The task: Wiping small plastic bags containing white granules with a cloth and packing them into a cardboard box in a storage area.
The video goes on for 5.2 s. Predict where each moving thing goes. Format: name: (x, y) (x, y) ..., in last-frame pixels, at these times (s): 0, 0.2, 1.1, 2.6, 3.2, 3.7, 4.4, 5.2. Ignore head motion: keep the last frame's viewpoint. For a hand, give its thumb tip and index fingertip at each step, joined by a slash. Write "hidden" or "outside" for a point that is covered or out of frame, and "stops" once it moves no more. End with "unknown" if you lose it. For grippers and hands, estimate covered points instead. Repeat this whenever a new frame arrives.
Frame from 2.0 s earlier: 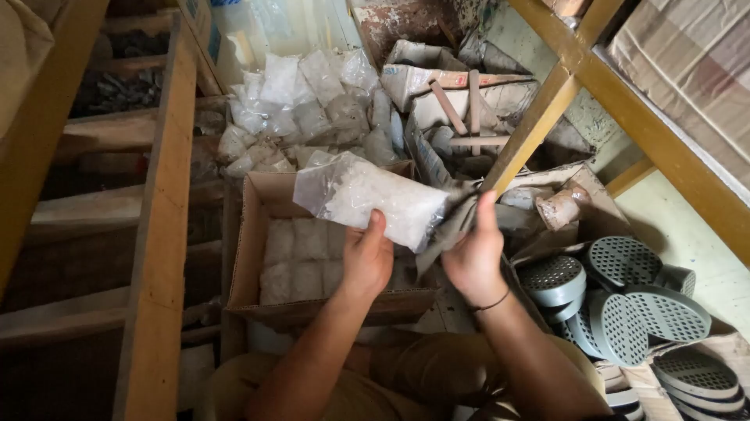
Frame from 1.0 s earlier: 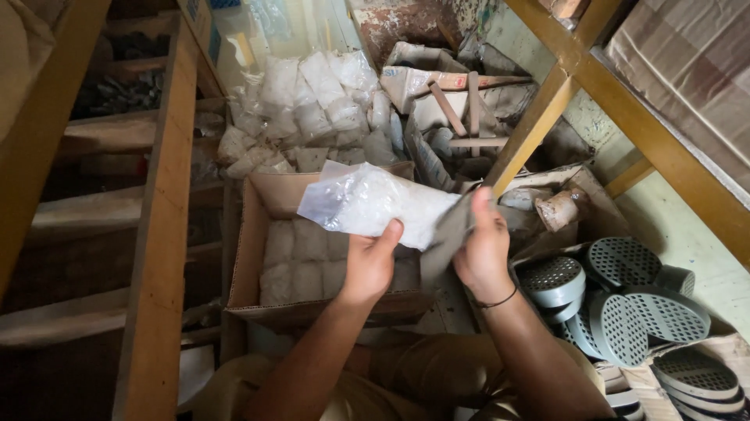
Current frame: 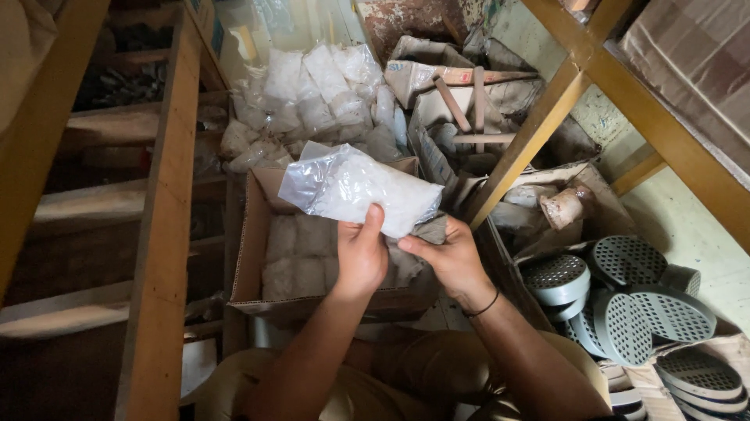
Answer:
clear plastic bag of white granules: (363, 191) (363, 191) (417, 191) (428, 233) (352, 199) (427, 238) (434, 246) (423, 242)
gray wiping cloth: (420, 243) (423, 241) (436, 238) (460, 237) (432, 246) (463, 235) (472, 233) (486, 213)
left hand: (379, 204)/(370, 178) (381, 199)/(370, 175) (404, 209)/(378, 170) (443, 235)/(436, 222) (317, 175)/(325, 178) (438, 231)/(427, 212) (427, 224)/(440, 236) (406, 214)/(407, 207)
right hand: (397, 241)/(409, 228) (404, 235)/(416, 228) (431, 219)/(448, 187) (483, 195)/(475, 187) (420, 220)/(426, 212) (443, 210)/(464, 176) (473, 194)/(479, 188) (562, 180)/(509, 157)

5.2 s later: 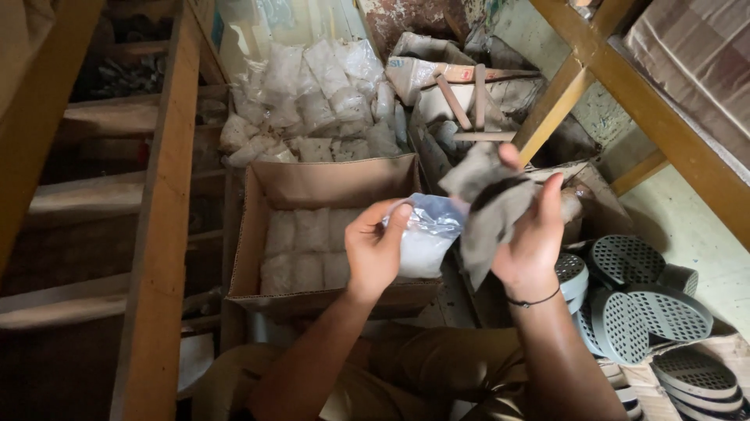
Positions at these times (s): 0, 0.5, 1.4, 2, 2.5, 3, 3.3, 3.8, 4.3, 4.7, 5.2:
clear plastic bag of white granules: (424, 236) (427, 248) (440, 243) (411, 259) (409, 244) (426, 232) (445, 213) (415, 217) (412, 222) (422, 232) (407, 219)
gray wiping cloth: (487, 208) (468, 228) (487, 231) (431, 210) (457, 199) (477, 203) (489, 213) (466, 200) (433, 205) (452, 186) (454, 217)
left hand: (408, 209)/(409, 201) (428, 219)/(424, 218) (422, 216)/(424, 222) (397, 206)/(406, 223) (383, 189)/(393, 209) (405, 202)/(409, 200) (465, 252)/(437, 192) (394, 177)/(406, 181) (412, 212)/(423, 221) (387, 196)/(418, 194) (359, 186)/(385, 185)
right hand: (565, 175)/(511, 152) (431, 221)/(442, 208) (503, 179)/(502, 191) (431, 216)/(441, 175) (484, 194)/(467, 194) (448, 194)/(459, 190) (462, 197)/(475, 188) (471, 211)/(486, 157) (422, 226)/(445, 173) (446, 197)/(457, 161) (424, 233)/(431, 222)

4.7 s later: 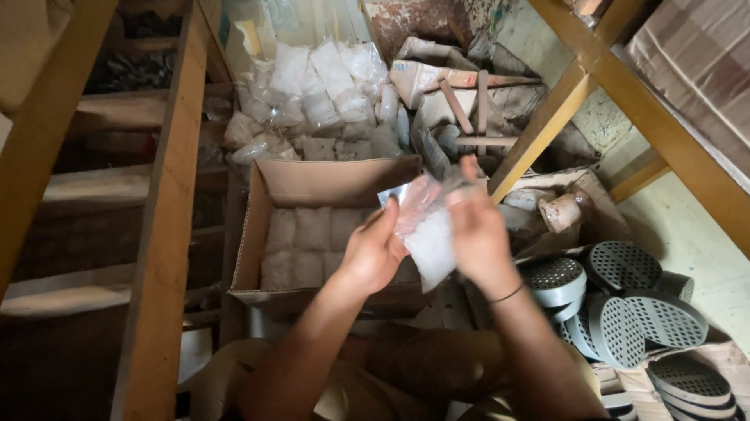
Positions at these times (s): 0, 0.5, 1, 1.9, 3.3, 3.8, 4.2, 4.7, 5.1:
clear plastic bag of white granules: (427, 232) (412, 219) (390, 200) (378, 179) (414, 196) (432, 211) (438, 230) (428, 241) (422, 236)
gray wiping cloth: (457, 187) (458, 218) (464, 212) (439, 233) (457, 209) (479, 218) (492, 206) (483, 214) (478, 220)
left hand: (393, 195)/(424, 194) (366, 184)/(391, 184) (319, 175)/(350, 157) (416, 209)/(412, 220) (429, 235)/(429, 226) (433, 250)/(427, 227) (432, 266)/(426, 242) (424, 222)/(430, 220) (416, 210)/(423, 212)
right hand: (450, 198)/(462, 163) (428, 233)/(434, 223) (440, 223)/(453, 200) (441, 200)/(432, 201) (468, 185)/(455, 180) (460, 210)/(468, 202) (463, 217)/(480, 186) (451, 215)/(475, 199) (476, 205)/(462, 191)

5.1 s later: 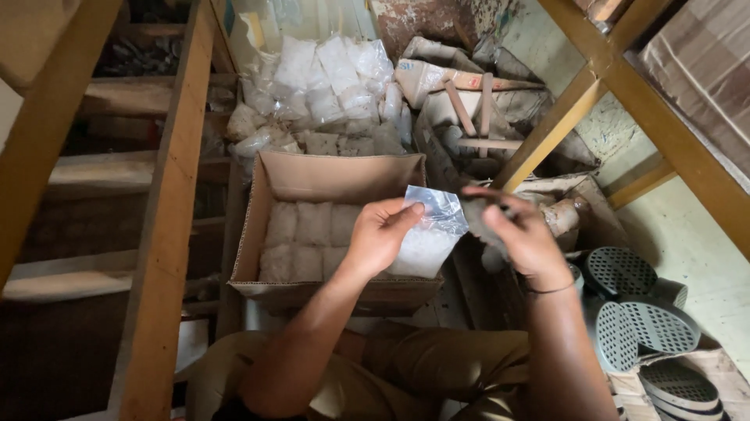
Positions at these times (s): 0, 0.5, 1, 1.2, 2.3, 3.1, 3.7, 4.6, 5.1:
clear plastic bag of white granules: (428, 233) (438, 237) (433, 235) (433, 231) (442, 237) (438, 230) (410, 216) (376, 191) (417, 207)
gray wiping cloth: (484, 219) (497, 222) (480, 227) (480, 225) (491, 227) (500, 214) (416, 207) (413, 216) (454, 242)
left hand: (422, 206)/(429, 208) (428, 213)/(424, 180) (427, 209)/(417, 178) (423, 205)/(410, 172) (438, 238)/(434, 211) (448, 236)/(432, 210) (396, 196)/(414, 223) (326, 165)/(370, 158) (375, 193)/(363, 145)
right hand: (484, 203)/(469, 189) (473, 223)/(487, 208) (446, 228)/(454, 214) (451, 212)/(459, 211) (458, 250)/(461, 201) (506, 183)/(505, 170) (417, 224)/(411, 202) (418, 232)/(407, 215) (431, 241)/(434, 219)

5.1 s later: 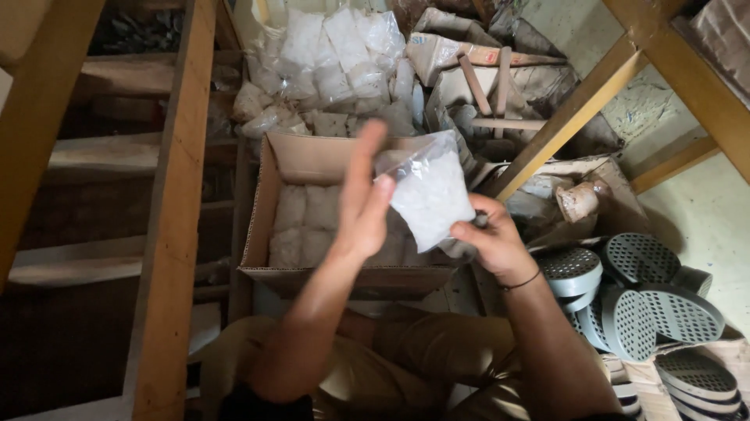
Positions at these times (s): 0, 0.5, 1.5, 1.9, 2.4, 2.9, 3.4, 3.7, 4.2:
clear plastic bag of white granules: (430, 193) (428, 219) (436, 210) (439, 200) (437, 205) (345, 214) (399, 229) (412, 215) (410, 211)
gray wiping cloth: (469, 230) (470, 238) (481, 231) (480, 212) (480, 212) (479, 203) (479, 199) (480, 199) (486, 203)
left hand: (388, 180)/(376, 128) (398, 233)/(440, 179) (441, 224)/(447, 200) (440, 205)/(437, 184) (430, 222)/(440, 136) (351, 218)/(340, 195) (399, 219)/(386, 193) (412, 207)/(398, 184) (411, 216)/(396, 191)
right hand: (445, 229)/(448, 206) (449, 247)/(445, 221) (454, 240)/(460, 181) (445, 209)/(459, 189) (443, 214)/(460, 202) (451, 200)/(456, 182) (455, 199)/(459, 185) (456, 200)/(460, 186) (462, 200)/(464, 185)

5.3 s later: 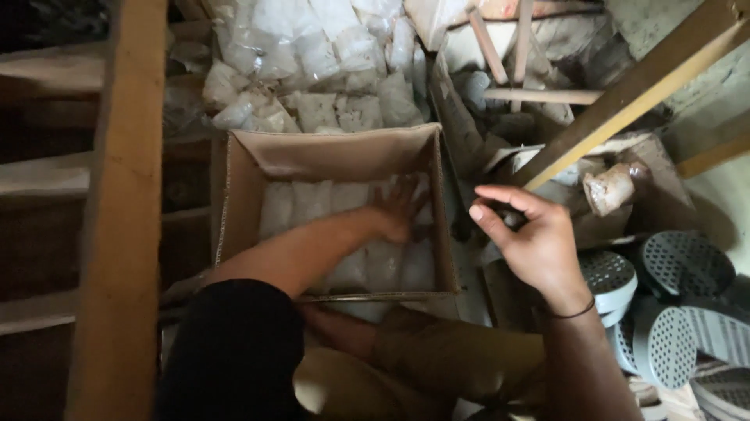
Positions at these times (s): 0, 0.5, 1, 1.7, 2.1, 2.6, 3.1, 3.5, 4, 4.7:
gray wiping cloth: (506, 215) (440, 233) (440, 238) (467, 230) (558, 250) (558, 289) (581, 237) (519, 232) (511, 229) (544, 218)
clear plastic bag of white granules: outside outside outside (336, 34) (513, 201) (529, 210) (505, 210) (477, 232) (474, 235) (484, 247)
left hand: (427, 237)/(429, 191) (345, 58)/(351, 43) (354, 5)/(347, 24) (312, 11)/(321, 38) (441, 99)/(481, 170) (520, 145)/(526, 159) (474, 168)/(488, 190) (458, 200)/(466, 219) (459, 203)/(468, 215) (453, 201)/(468, 214)
right hand: (475, 210)/(477, 190) (426, 233)/(431, 207) (428, 239)/(423, 220) (446, 228)/(452, 203) (503, 235)/(569, 186) (539, 243)/(542, 216) (614, 241)/(620, 215) (515, 220)/(516, 209) (489, 238)/(487, 239) (568, 205)/(565, 197)

